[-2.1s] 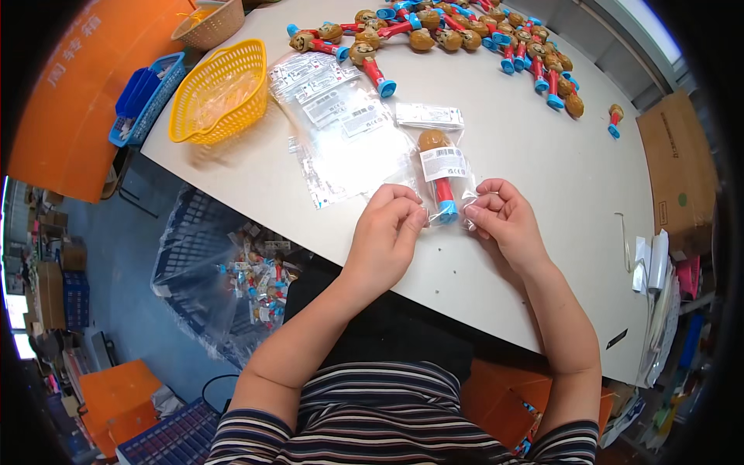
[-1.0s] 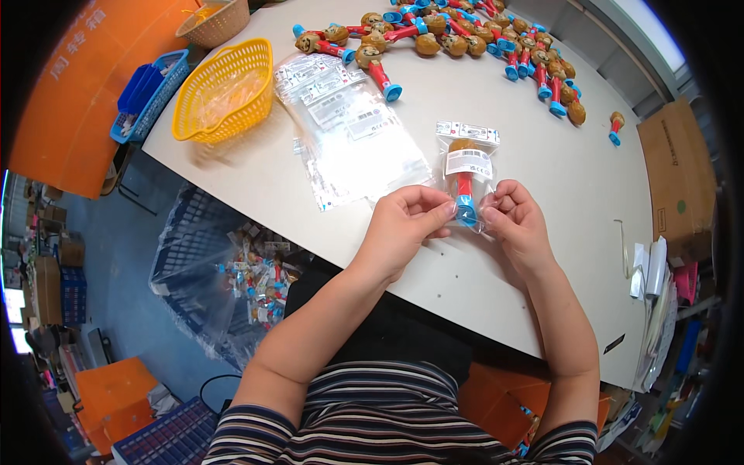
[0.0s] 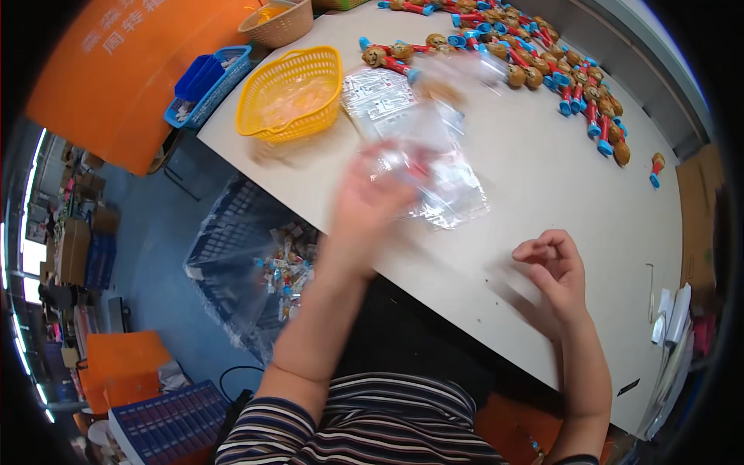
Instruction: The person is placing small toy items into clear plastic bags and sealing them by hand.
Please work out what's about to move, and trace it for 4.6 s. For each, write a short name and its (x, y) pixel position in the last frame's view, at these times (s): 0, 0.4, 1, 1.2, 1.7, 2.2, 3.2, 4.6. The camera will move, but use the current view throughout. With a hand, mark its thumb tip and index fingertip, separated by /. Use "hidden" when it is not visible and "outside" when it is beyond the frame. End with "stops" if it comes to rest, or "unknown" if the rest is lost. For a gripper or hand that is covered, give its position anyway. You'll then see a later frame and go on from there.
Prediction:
bagged red and blue toy with brown head: (428, 128) (277, 98) stops
red and blue toy with brown head: (447, 96) (447, 96) (447, 96) (447, 96) (447, 96) (451, 96) (538, 196) (491, 226)
left hand: (413, 181)/(394, 142) (394, 154)/(375, 122) (447, 204)/(442, 199) (445, 199)/(445, 188) (448, 206)/(453, 189) (441, 217)/(443, 209) (452, 219)/(453, 214) (454, 202)/(451, 196)
right hand: (528, 268)/(537, 245) (520, 251)/(520, 248) (523, 244)/(522, 243) (519, 228)/(511, 231) (473, 210)/(464, 214) (460, 120)/(470, 105) (525, 190)/(545, 168) (516, 238)/(494, 256)

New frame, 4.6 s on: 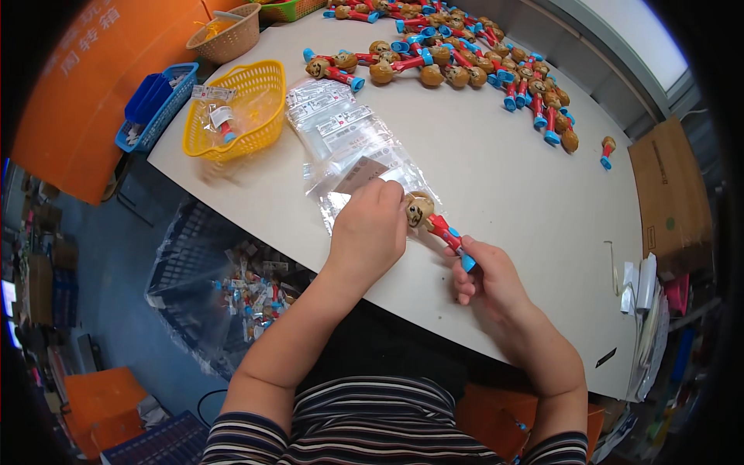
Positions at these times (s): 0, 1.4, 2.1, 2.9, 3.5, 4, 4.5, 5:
red and blue toy with brown head: (439, 227) (438, 245) (404, 204) (404, 222) (411, 212) (414, 213) (416, 214) (423, 205)
clear plastic bag with label: (372, 177) (393, 174) (398, 195) (403, 211) (412, 209) (414, 210) (415, 210) (419, 202)
left hand: (401, 207)/(398, 201) (446, 251)/(443, 242) (455, 249)/(457, 243) (465, 279)/(469, 270) (435, 290)/(443, 280) (450, 291)/(449, 279) (448, 287)/(450, 278) (427, 289)/(427, 286)
right hand: (466, 235)/(446, 255) (442, 267)/(443, 244) (464, 251)/(462, 240) (448, 256)/(458, 236) (458, 267)/(458, 249) (461, 268)/(458, 252) (460, 267)/(458, 255) (465, 254)/(469, 252)

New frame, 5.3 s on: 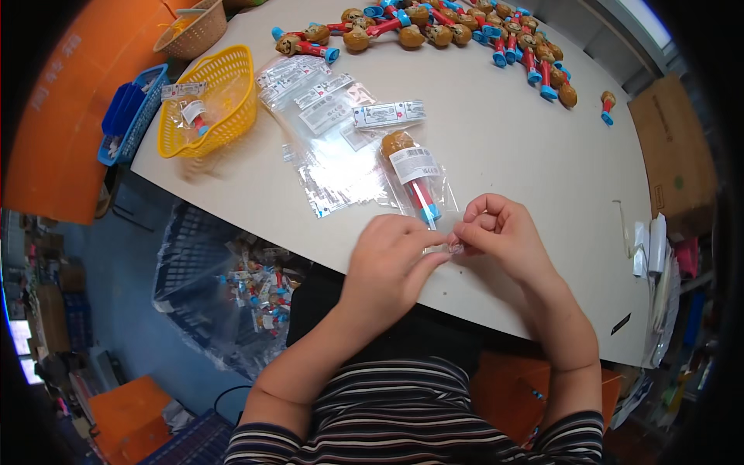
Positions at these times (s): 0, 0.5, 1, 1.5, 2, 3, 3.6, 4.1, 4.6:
red and blue toy with brown head: (412, 176) (414, 178) (417, 177) (420, 177) (423, 173) (427, 170) (426, 171) (430, 175) (430, 185)
clear plastic bag with label: (410, 172) (414, 172) (417, 172) (421, 172) (424, 171) (431, 170) (428, 168) (431, 171) (432, 179)
left hand: (435, 253)/(435, 239) (452, 253)/(450, 248) (451, 254)/(453, 243) (452, 259)/(457, 239) (439, 261)/(436, 257) (194, 97)/(194, 90) (416, 253)/(437, 238) (427, 251)/(439, 239) (414, 250)/(411, 245)
right hand: (462, 225)/(468, 222) (465, 226)/(473, 223) (464, 226)/(476, 225) (463, 225)/(472, 221) (466, 217)/(483, 218) (469, 232)/(481, 226) (471, 243)/(467, 230) (479, 236)/(479, 230) (482, 238)/(481, 240)

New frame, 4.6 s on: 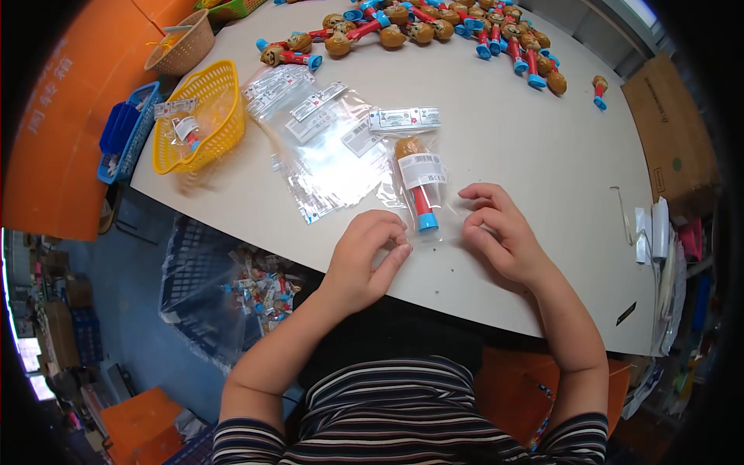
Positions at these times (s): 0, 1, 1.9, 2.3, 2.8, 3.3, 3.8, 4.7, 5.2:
bagged red and blue toy with brown head: (186, 128) (186, 128) (186, 128) (186, 128) (195, 118) (204, 119) (169, 100) (121, 139) (133, 106)
red and blue toy with brown head: (416, 184) (437, 181) hidden hidden hidden hidden hidden hidden hidden
clear plastic bag with label: (417, 178) (437, 171) hidden hidden hidden hidden hidden hidden hidden
left hand: (404, 250)/(400, 244) (459, 213)/(413, 165) (165, 174)/(147, 172) (211, 136)/(184, 140) (205, 128)/(172, 121) (193, 117)/(168, 119) (169, 111)/(160, 108) (124, 161)/(119, 160) (130, 127)/(137, 119)
right hand: (472, 233)/(472, 235) (467, 225)/(467, 206) (474, 229)/(469, 219) (476, 229)/(470, 223) (476, 229)/(470, 225) (476, 225)/(470, 222) (474, 227)/(467, 224) (444, 207)/(440, 195) (154, 114)/(169, 93)

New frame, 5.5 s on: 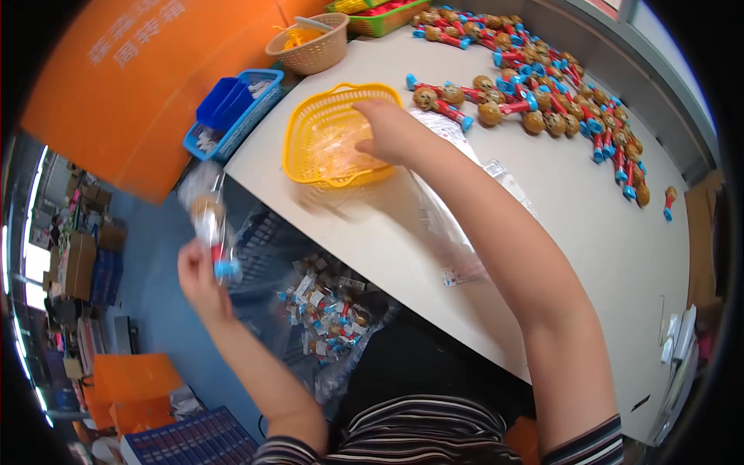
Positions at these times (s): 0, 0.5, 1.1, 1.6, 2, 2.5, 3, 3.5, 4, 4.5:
clear plastic bag with label: (506, 228) (506, 228) (506, 228) (506, 228) (502, 227) (512, 221) (491, 235) (487, 232) (468, 217) (466, 216)
left hand: (207, 251)/(206, 250) (284, 258)/(280, 248) (416, 157)/(409, 124) (327, 125)/(320, 111) (316, 112)/(307, 102) (520, 265)/(519, 245) (488, 245)/(467, 216) (516, 262)/(511, 228) (474, 256)/(480, 242) (486, 266)/(486, 261)
right hand: (356, 129)/(356, 110) (389, 133)/(376, 115) (427, 134)/(437, 58) (522, 187)/(527, 172) (537, 255)/(549, 242) (542, 257)/(547, 251) (523, 269)/(520, 266) (527, 249)/(525, 264) (521, 196)/(526, 206) (552, 121)/(556, 117)

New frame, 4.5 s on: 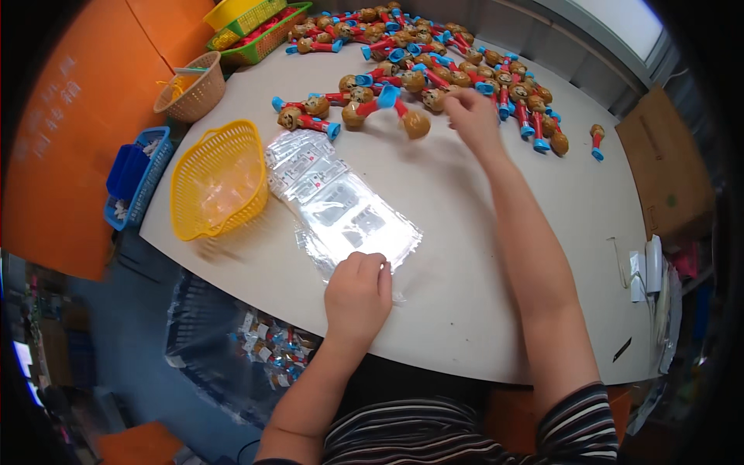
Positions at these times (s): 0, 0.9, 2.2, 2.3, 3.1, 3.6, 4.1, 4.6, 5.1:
clear plastic bag with label: (353, 226) (343, 223) (369, 235) (371, 234) (358, 256) (380, 253) (393, 250) (399, 249) (405, 246)
red and blue toy with brown head: (370, 107) (467, 207) hidden hidden (405, 277) (389, 262) (392, 246) (396, 254) (402, 248)
red and blue toy with brown head: (405, 113) (372, 151) stops
left hand: (385, 270)/(383, 265) (374, 260)/(372, 261) (422, 250)/(425, 241) (425, 252)/(429, 243) (412, 278)/(412, 267) (429, 291)/(431, 284) (412, 299)/(416, 288) (444, 308)/(440, 300) (437, 308)/(435, 305)
right hand: (437, 100)/(444, 95) (479, 218)/(478, 209) (450, 278)/(445, 257) (450, 278)/(446, 256) (437, 303)/(438, 280) (434, 283)/(446, 247) (439, 283)/(439, 281) (448, 283)/(439, 285) (446, 280)/(439, 284)

